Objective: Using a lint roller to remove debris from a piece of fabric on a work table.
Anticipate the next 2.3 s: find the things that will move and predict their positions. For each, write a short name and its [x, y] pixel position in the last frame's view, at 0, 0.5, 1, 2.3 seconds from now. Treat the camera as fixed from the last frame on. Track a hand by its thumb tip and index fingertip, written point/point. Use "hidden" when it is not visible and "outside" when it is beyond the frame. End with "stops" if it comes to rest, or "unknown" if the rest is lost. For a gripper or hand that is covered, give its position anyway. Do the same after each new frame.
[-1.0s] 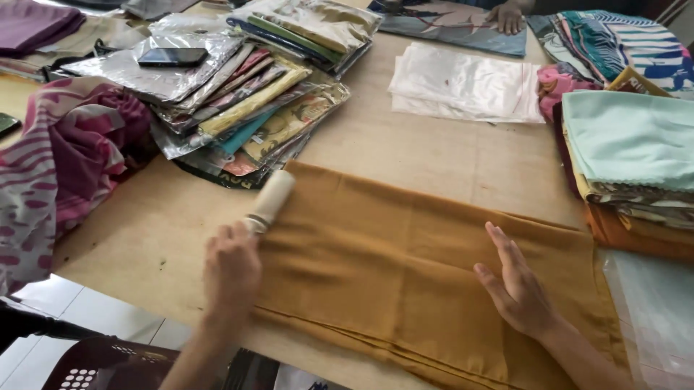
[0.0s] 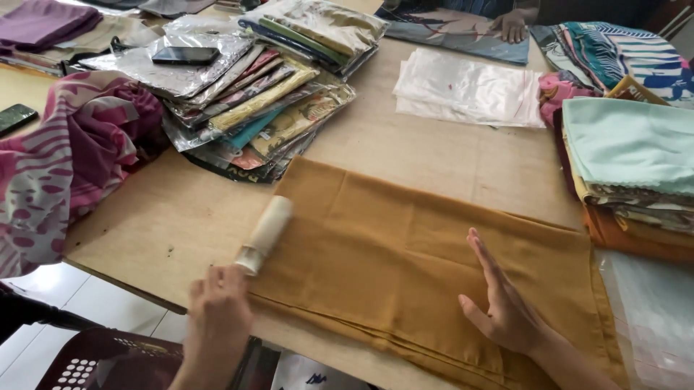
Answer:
white lint roller: [265, 235] [413, 287] [389, 309] [295, 278]
left hand: [240, 291]/[239, 280] [377, 320]/[375, 313] [356, 340]/[351, 331] [265, 326]/[264, 310]
right hand: [462, 297]/[474, 238] [456, 318]/[459, 262] [439, 338]/[430, 289] [469, 277]/[478, 231]

